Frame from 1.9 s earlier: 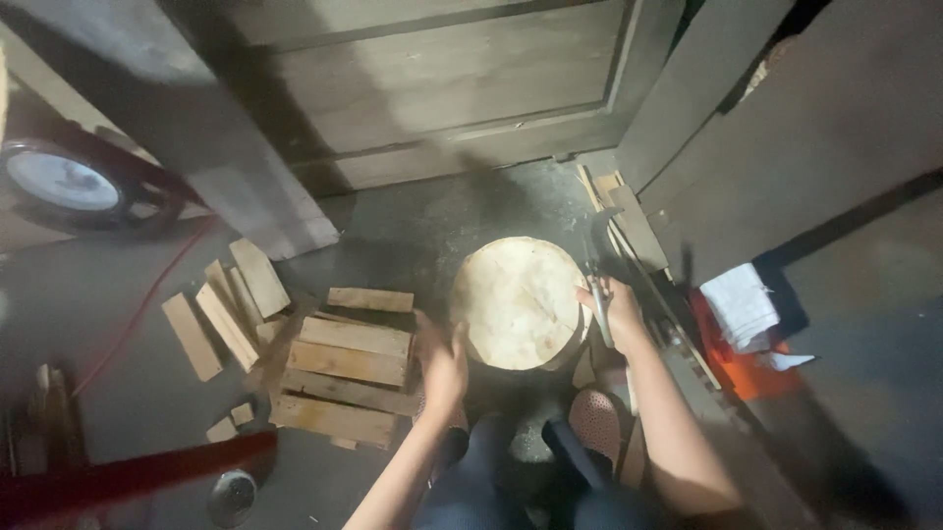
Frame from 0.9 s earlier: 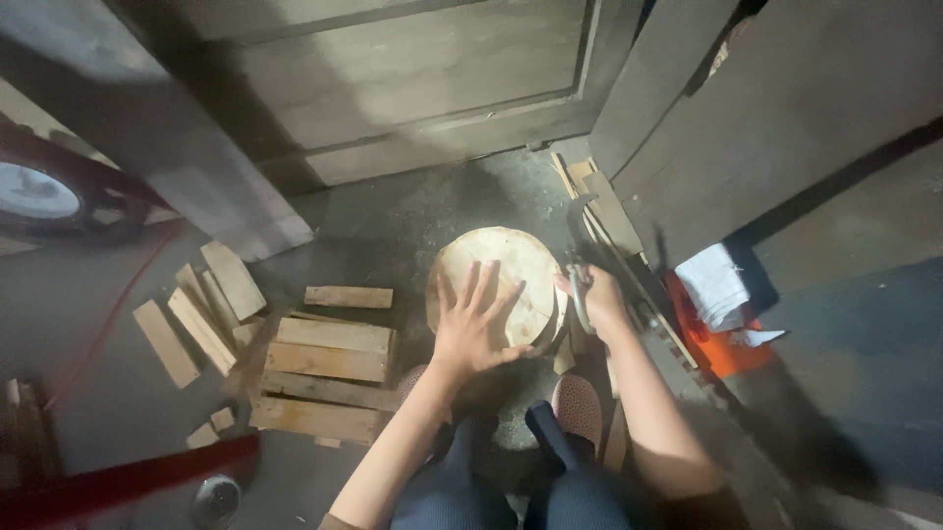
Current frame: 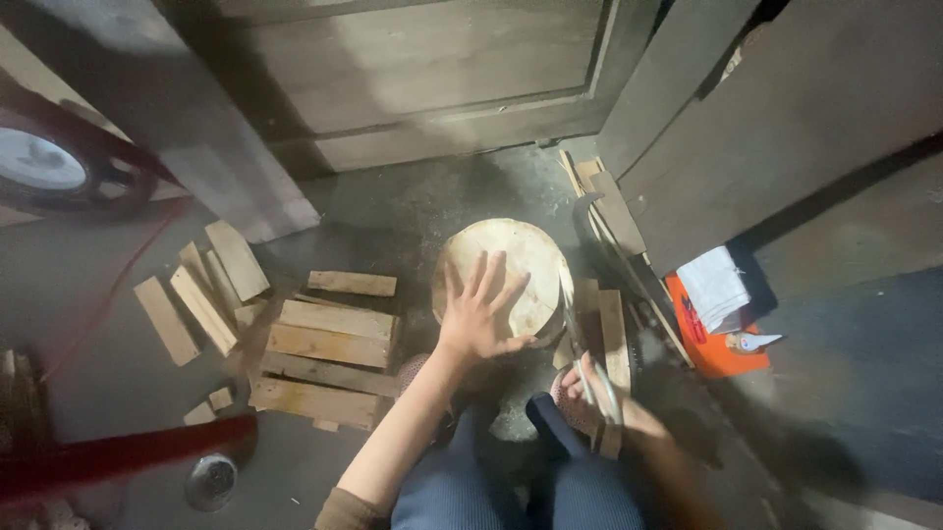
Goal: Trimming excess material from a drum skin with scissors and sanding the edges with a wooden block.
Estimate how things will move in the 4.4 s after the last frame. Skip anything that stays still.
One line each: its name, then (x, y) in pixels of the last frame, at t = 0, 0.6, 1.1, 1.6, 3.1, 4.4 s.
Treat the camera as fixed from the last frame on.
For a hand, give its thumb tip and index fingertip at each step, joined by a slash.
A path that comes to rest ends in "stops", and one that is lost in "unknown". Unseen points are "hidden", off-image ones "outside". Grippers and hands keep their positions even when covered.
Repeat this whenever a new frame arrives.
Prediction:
large metal scissors: (581, 353) (579, 337) (572, 327) (568, 336) (578, 322) (576, 328)
right hand: (580, 350)/(562, 382) (565, 337)/(572, 359) (550, 321)/(562, 330) (590, 349)/(560, 350) (561, 320)/(572, 342) (565, 327)/(572, 351)

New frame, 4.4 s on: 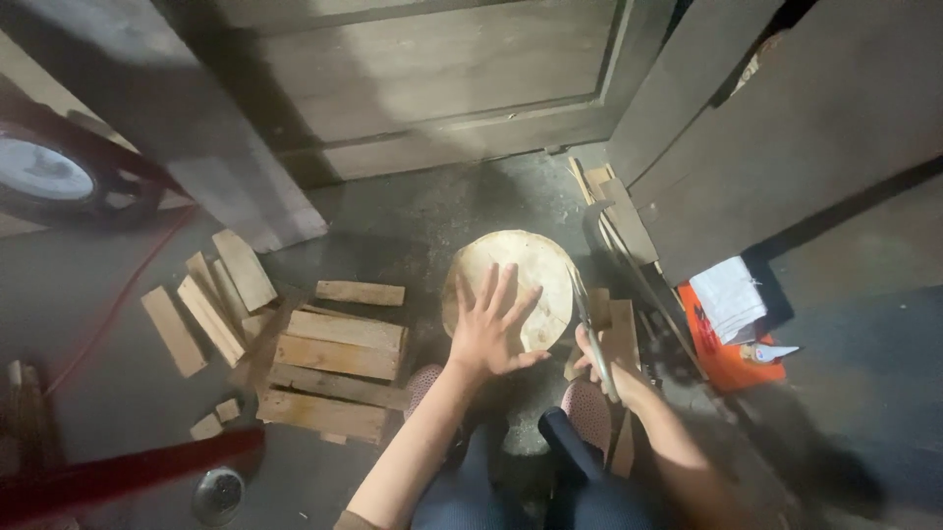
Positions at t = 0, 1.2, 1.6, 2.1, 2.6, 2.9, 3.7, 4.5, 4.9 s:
large metal scissors: (591, 336) (594, 319) (601, 320) (595, 312) (598, 310) (596, 305) (596, 295) stops
right hand: (581, 334)/(586, 359) (576, 307)/(590, 323) (582, 313)/(592, 342) (573, 306)/(585, 326) (576, 297)/(596, 311) (578, 305)/(592, 328) (576, 289)/(600, 328) (579, 298)/(605, 318) (578, 287)/(593, 300)

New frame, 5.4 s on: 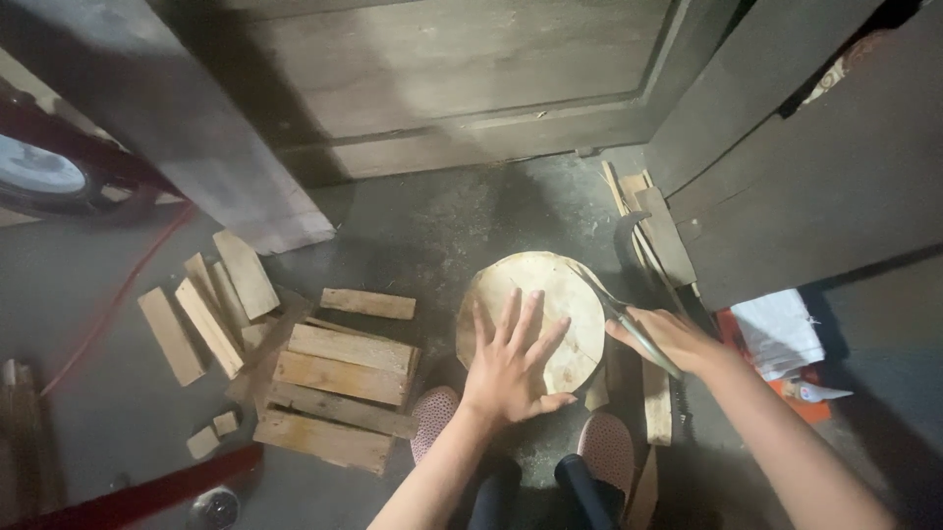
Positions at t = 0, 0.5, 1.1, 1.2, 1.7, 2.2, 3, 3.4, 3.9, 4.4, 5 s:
large metal scissors: (623, 317) (625, 315) (629, 311) (630, 311) (615, 302) (617, 296) (735, 434) (636, 278) (602, 281) (598, 279) (619, 321)
left hand: (575, 399)/(570, 319) (576, 400)/(570, 320) (574, 399)/(569, 321) (574, 399)/(569, 321) (574, 399)/(570, 320) (574, 399)/(569, 321) (575, 404)/(570, 323) (573, 406)/(569, 322) (557, 381)/(545, 319) (481, 358)/(441, 337) (476, 299)/(459, 268)
right hand: (599, 311)/(622, 327) (608, 319)/(630, 336) (613, 311)/(636, 337) (612, 301)/(625, 328) (598, 311)/(634, 325) (603, 307)/(632, 323) (712, 425)/(707, 456) (601, 283)/(612, 276) (574, 291)/(591, 274) (573, 289)/(603, 290) (593, 314)/(611, 317)

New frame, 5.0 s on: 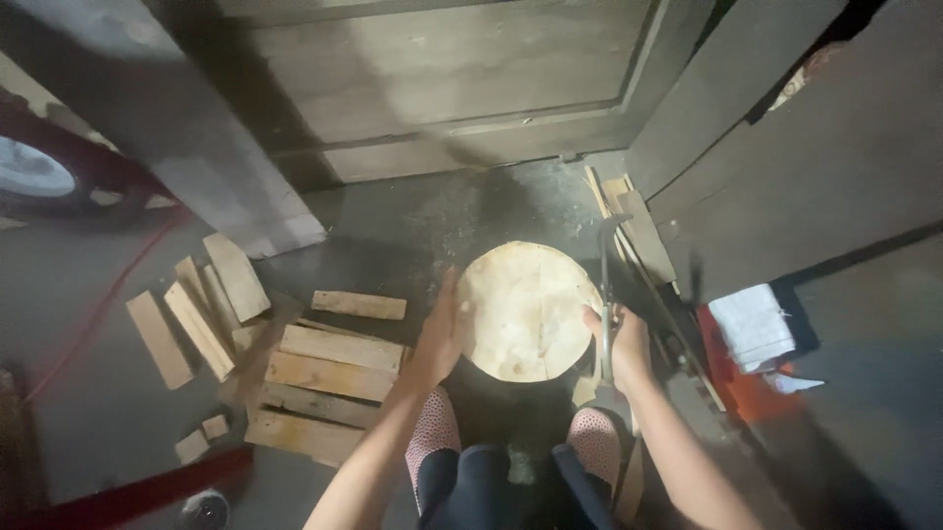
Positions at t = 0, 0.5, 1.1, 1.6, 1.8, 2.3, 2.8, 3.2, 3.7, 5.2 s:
large metal scissors: (606, 317) (600, 321) (646, 350) (617, 415) (617, 396) (615, 387) (613, 362) (614, 359) (608, 354) (616, 352)
left hand: (470, 295)/(452, 267) (531, 323)/(527, 280) (560, 345)/(540, 286) (563, 357)/(542, 282) stops
right hand: (581, 311)/(598, 314) (582, 309)/(605, 309) (624, 350)/(630, 354) (635, 422)/(633, 430) (606, 399)/(609, 427) (606, 388)/(592, 404) (598, 370)/(602, 379) (599, 359)/(605, 383) (591, 359)/(623, 341) (600, 348)/(603, 361)

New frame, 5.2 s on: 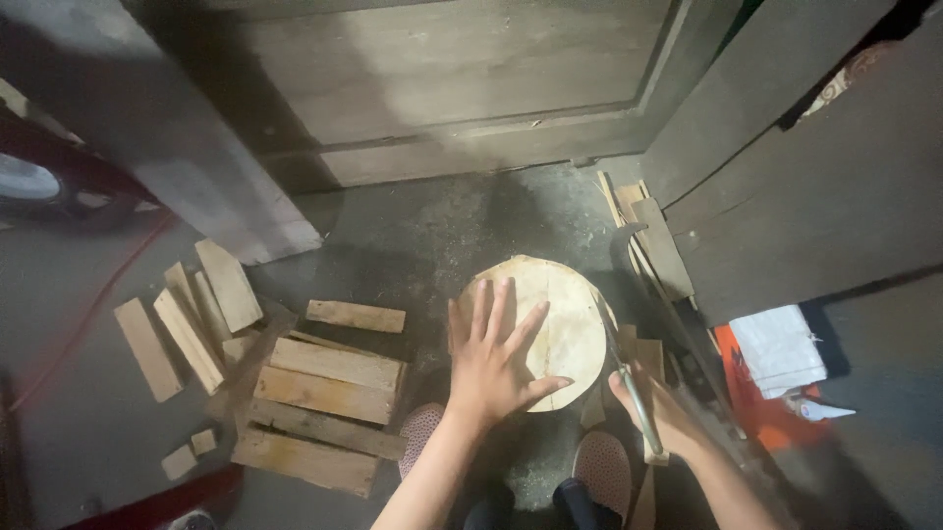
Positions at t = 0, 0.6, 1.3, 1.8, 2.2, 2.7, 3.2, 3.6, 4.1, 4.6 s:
large metal scissors: (626, 375) (626, 367) (624, 366) (630, 373) (623, 362) (627, 363) (627, 360) (626, 359) (627, 355) (626, 346)
right hand: (610, 372)/(611, 384) (606, 361)/(615, 369) (601, 359)/(607, 364) (611, 366)/(620, 382) (588, 346)/(617, 347) (603, 347)/(626, 352) (593, 338)/(613, 363) (595, 341)/(618, 352) (586, 333)/(613, 336) (599, 329)/(620, 345)

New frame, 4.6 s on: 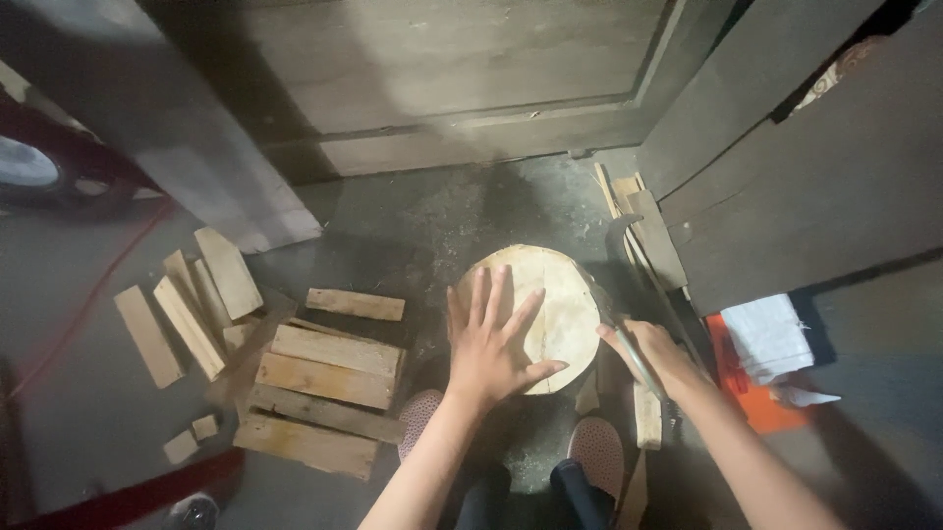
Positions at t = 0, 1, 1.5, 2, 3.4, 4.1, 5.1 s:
round drum with pale hide skin: (526, 319) (526, 320) (525, 320) (524, 320) (534, 337) (536, 333) (536, 329)
large metal scissors: (619, 333) (619, 315) (617, 307) (610, 295) (639, 335) (685, 331) (617, 295)
left hand: (565, 369)/(539, 294) (566, 369)/(540, 295) (565, 369)/(539, 295) (564, 368)/(538, 295) (567, 397)/(560, 311) (567, 395)/(561, 307) (484, 368)/(475, 364)
right hand: (593, 317)/(613, 333) (601, 316)/(618, 338) (588, 302)/(615, 293) (605, 286)/(625, 318) (627, 344)/(632, 358) (653, 355)/(671, 360) (594, 296)/(615, 305)

